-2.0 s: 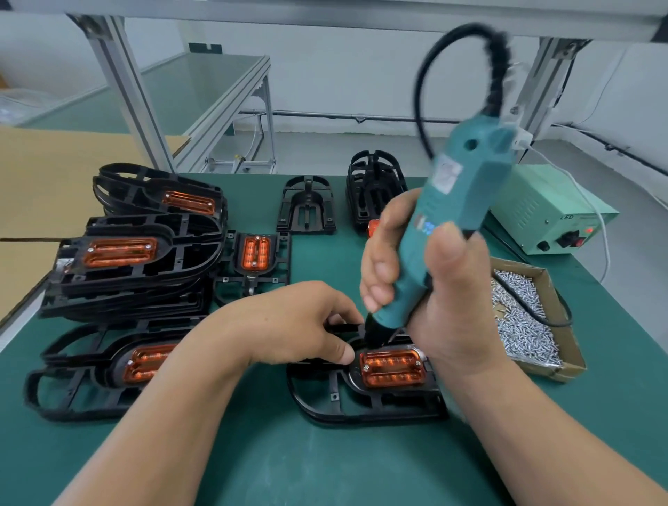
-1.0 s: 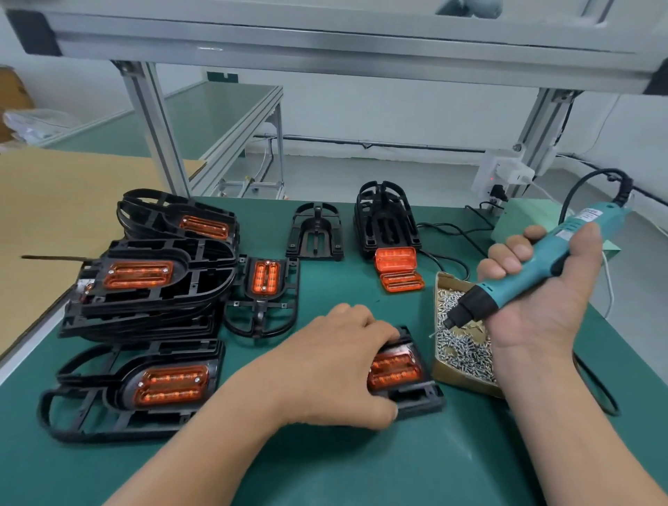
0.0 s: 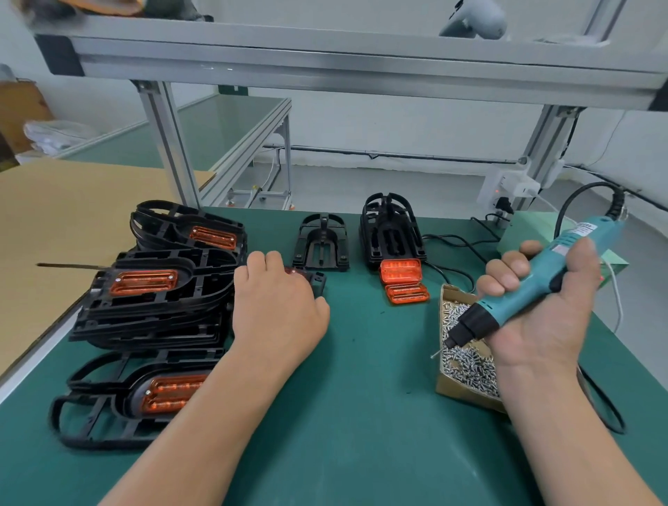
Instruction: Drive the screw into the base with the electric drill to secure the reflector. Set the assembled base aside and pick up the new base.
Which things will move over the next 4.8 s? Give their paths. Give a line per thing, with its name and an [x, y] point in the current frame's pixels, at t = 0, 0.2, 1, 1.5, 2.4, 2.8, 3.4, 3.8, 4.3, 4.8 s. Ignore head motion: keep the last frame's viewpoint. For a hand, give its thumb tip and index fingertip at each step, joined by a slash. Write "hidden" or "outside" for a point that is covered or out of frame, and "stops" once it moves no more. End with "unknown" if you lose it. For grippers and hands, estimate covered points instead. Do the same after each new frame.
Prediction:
teal electric screwdriver: [538, 280] [537, 278] [536, 278] [531, 281] [519, 281] [521, 280] [529, 280] [544, 280] [536, 280] [513, 291]
black plastic base with fitted orange reflector: [282, 294] [281, 293] [275, 291] [266, 283] [288, 289] stops
black plastic base frame: [322, 242] [322, 242] [322, 242] [322, 242] [328, 240] [334, 213] [388, 319] [383, 373] [390, 376] [359, 422]
left hand: [319, 297]/[290, 300] [319, 292]/[291, 302] [316, 291]/[299, 288] [329, 262]/[319, 274] [298, 242]/[306, 244] [305, 224]/[319, 223] [356, 321]/[359, 325] [354, 353]/[366, 355] [344, 383]/[387, 366] [385, 490]/[378, 437]
right hand: [574, 242]/[528, 252] [573, 240]/[527, 250] [572, 241]/[525, 251] [567, 240]/[520, 250] [549, 241]/[505, 251] [549, 240]/[506, 250] [565, 239]/[521, 250] [581, 241]/[533, 251] [570, 242]/[525, 252] [542, 245]/[506, 262]

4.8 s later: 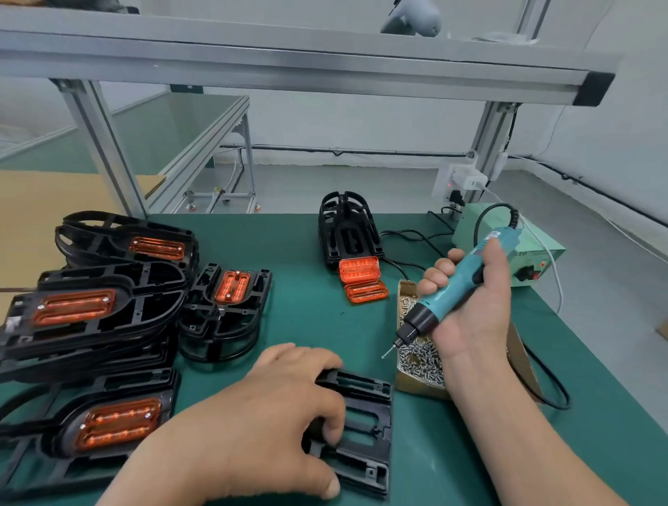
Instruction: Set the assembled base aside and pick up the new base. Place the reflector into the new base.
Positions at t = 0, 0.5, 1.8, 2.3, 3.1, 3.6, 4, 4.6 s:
teal electric screwdriver: [461, 284] [467, 284] [467, 281] [467, 281] [464, 281] [465, 280] [465, 281] [499, 278]
black plastic base frame: [318, 430] [326, 443] [325, 453] stops
orange reflector: [359, 269] [359, 269] [361, 270] [361, 325] [349, 434] [353, 441] [353, 440] [359, 445]
left hand: [342, 499]/[336, 443] [375, 468]/[360, 408] [333, 261]/[339, 266] [341, 313]/[342, 327] [340, 412]/[336, 415] [357, 430]/[372, 413] [355, 445]/[373, 426] [380, 413]/[388, 394]
right hand: [485, 238]/[454, 256] [493, 239]/[462, 256] [495, 237]/[462, 254] [491, 238]/[461, 255] [489, 238]/[457, 256] [491, 239]/[458, 255] [492, 238]/[457, 255] [533, 239]/[498, 253]

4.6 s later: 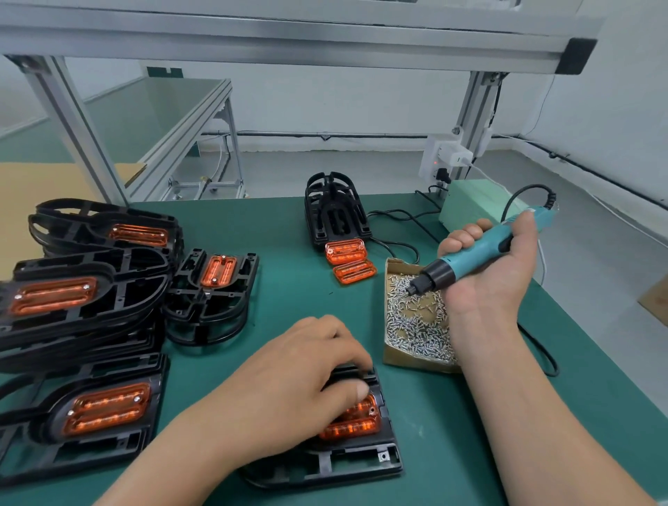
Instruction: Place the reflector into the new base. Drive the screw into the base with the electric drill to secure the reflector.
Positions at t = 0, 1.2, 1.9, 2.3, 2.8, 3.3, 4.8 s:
teal electric screwdriver: [483, 250] [508, 256] [498, 253] [464, 256] [451, 256] [449, 256] [451, 249]
small silver screw: hidden hidden [372, 291] [334, 297] [325, 290] [332, 295] [353, 316]
left hand: [367, 384]/[375, 366] [413, 326]/[415, 332] [366, 292]/[366, 306] [337, 299]/[334, 312] [327, 297]/[329, 306] [332, 303]/[339, 308] [345, 323]/[348, 328]
right hand: [516, 210]/[481, 226] [548, 221]/[516, 235] [533, 217]/[502, 232] [492, 211]/[459, 228] [476, 211]/[443, 230] [471, 212]/[439, 230] [486, 210]/[451, 226]

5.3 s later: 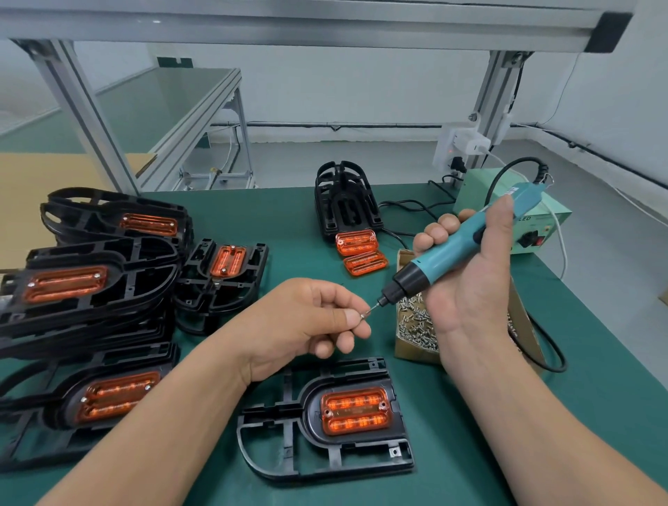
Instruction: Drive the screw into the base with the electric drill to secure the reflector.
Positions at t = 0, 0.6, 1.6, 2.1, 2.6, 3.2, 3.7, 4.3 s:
teal electric screwdriver: [464, 242] [461, 241] [456, 245] [438, 242] [430, 243] [424, 244] stops
small silver screw: [362, 316] [364, 321] [377, 349] [381, 376] [378, 377] stops
left hand: [353, 320]/[361, 317] [357, 326]/[362, 315] [365, 375]/[356, 356] [353, 386]/[338, 350] [353, 381]/[339, 346] stops
right hand: [498, 198]/[463, 220] [491, 199]/[457, 218] [475, 197]/[442, 217] [446, 203]/[415, 220] [431, 209]/[401, 224] [419, 219]/[386, 231] stops

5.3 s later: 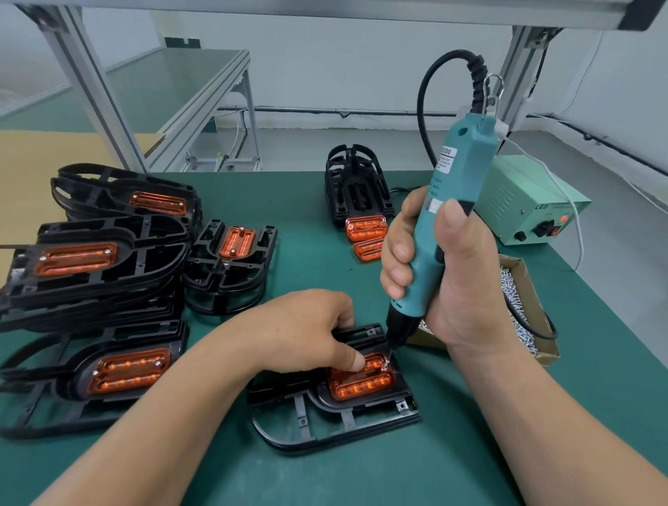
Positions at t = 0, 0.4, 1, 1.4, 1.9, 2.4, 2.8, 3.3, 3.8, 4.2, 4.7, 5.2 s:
teal electric screwdriver: [443, 224] [441, 224] [443, 224] [434, 225] [435, 226] [430, 228] [473, 210] [476, 232] [473, 236] [491, 231] [497, 231] [491, 230]
small silver screw: [386, 364] [387, 365] [386, 365] [386, 366] [385, 366] [386, 368] [393, 379] stops
left hand: [363, 364]/[345, 335] [363, 365]/[341, 335] [363, 364]/[343, 337] [364, 365]/[341, 338] [364, 365]/[344, 337] [364, 363]/[342, 336] [363, 364]/[345, 336] [357, 300]/[368, 295] [369, 288]/[363, 292] [373, 307]/[381, 299] [377, 316]/[384, 304] [378, 319]/[384, 306]
right hand: [435, 203]/[398, 213] [430, 216]/[386, 217] [433, 204]/[399, 215] [418, 221]/[380, 223] [423, 213]/[385, 221] [400, 229]/[386, 243] [457, 199]/[419, 206] [493, 187]/[458, 203] [494, 189]/[461, 207] [519, 188]/[483, 203] [528, 187]/[490, 206] [521, 187]/[483, 205]

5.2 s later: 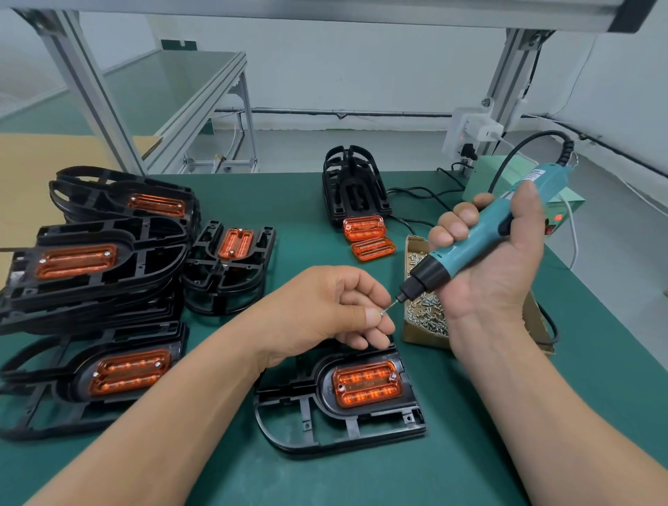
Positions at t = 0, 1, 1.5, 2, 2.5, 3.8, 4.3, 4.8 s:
teal electric screwdriver: [486, 230] [481, 234] [458, 236] [417, 249] [412, 247] [377, 247] [372, 250] [404, 230]
small silver screw: [383, 312] [385, 310] [368, 342] [344, 378] [345, 379] hidden hidden [341, 388]
left hand: [376, 317]/[382, 305] [376, 317]/[379, 301] [345, 314]/[342, 326] [346, 349]/[344, 340] [348, 350]/[344, 345] [329, 342]/[329, 342] [324, 344]/[321, 346] [347, 356]/[342, 354]
right hand: [515, 187]/[478, 205] [517, 187]/[475, 210] [484, 189]/[444, 209] [422, 210]/[384, 227] [407, 215]/[375, 233] [346, 264]/[317, 252] [342, 256]/[318, 258] [382, 241]/[341, 234]

